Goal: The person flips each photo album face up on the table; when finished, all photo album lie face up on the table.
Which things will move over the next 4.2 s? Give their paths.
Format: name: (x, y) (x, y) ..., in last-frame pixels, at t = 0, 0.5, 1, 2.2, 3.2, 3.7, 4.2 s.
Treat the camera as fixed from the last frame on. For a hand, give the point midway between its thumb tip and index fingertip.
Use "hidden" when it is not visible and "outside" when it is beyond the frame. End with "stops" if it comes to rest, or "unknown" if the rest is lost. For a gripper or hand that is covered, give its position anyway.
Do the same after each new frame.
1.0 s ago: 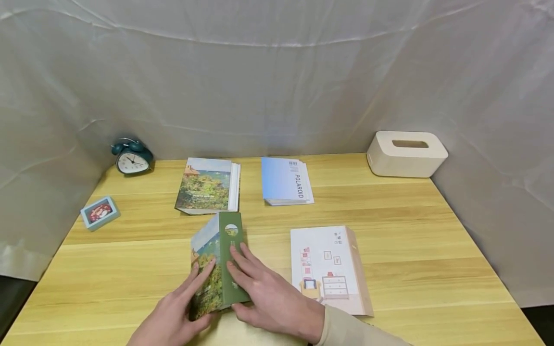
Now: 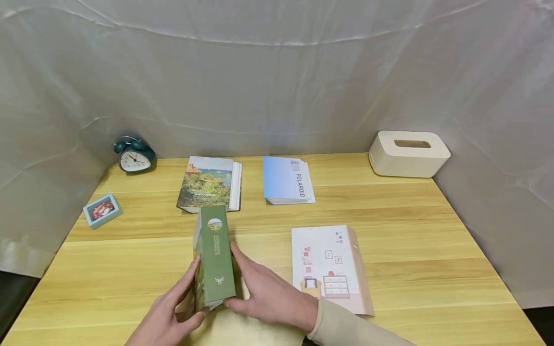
green landscape photo album: (215, 258) (213, 258) (210, 258) (202, 261) (206, 264) stops
left hand: (208, 282) (207, 282) (213, 279) (191, 284) (180, 287) stops
right hand: (228, 268) (227, 270) (224, 272) (215, 276) (208, 283) stops

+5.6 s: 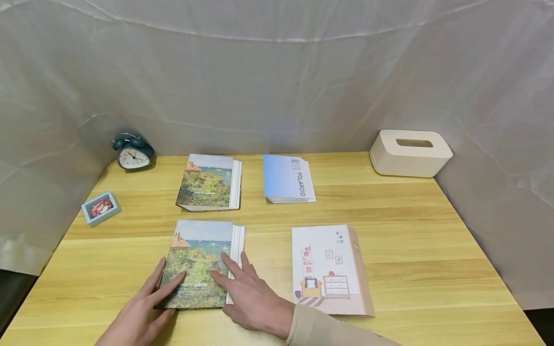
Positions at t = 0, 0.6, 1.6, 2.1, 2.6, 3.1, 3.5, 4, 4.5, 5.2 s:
left hand: (182, 291) (185, 292) (188, 292) (200, 279) (236, 267) (265, 271) (286, 281) (312, 297) (318, 305) (316, 301)
right hand: (218, 291) (216, 291) (236, 278) (274, 263) (310, 255) (334, 256) (344, 271) (350, 286) (354, 293) (357, 286)

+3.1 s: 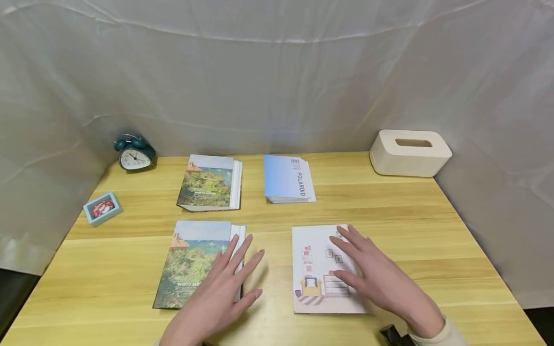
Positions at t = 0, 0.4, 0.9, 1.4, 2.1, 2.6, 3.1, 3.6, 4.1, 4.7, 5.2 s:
pink and white illustrated photo album: (332, 269) (332, 269) (332, 269) (332, 269) (332, 269) (331, 269) (330, 267) (329, 263) (329, 261) (327, 260) (325, 258)
left hand: (265, 270) (286, 280) (312, 296) (318, 304) (316, 300) (316, 300) (316, 295) (315, 291) (315, 292) (314, 290) (313, 285)
right hand: (334, 255) (344, 270) (350, 285) (354, 292) (357, 285) (358, 285) (355, 285) (356, 282) (356, 284) (355, 283) (349, 283)

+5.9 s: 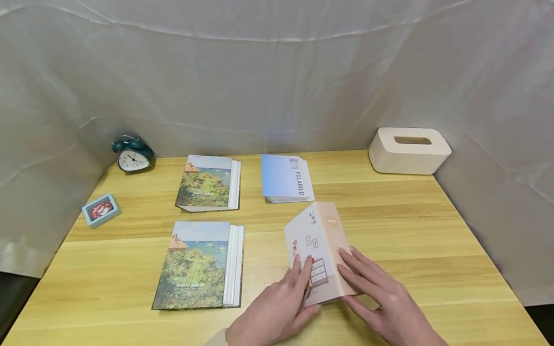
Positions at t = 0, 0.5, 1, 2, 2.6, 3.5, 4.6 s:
pink and white illustrated photo album: (322, 255) (318, 253) (316, 252) (311, 251) (309, 251) (300, 252) (301, 258)
left hand: (318, 280) (314, 277) (304, 278) (302, 272) (313, 275) (307, 282) (294, 287)
right hand: (340, 282) (338, 283) (339, 269) (315, 279) (310, 277) (311, 273) (313, 282)

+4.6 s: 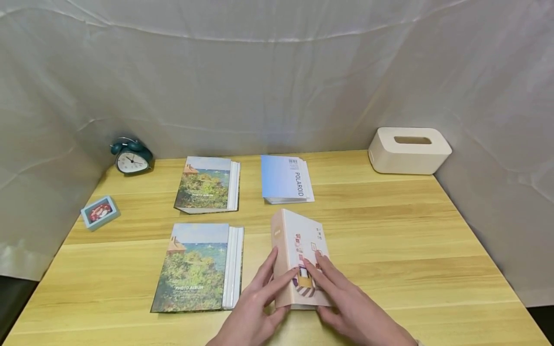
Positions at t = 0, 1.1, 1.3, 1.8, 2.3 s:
left hand: (294, 289) (291, 288) (287, 287) (282, 287) (282, 287)

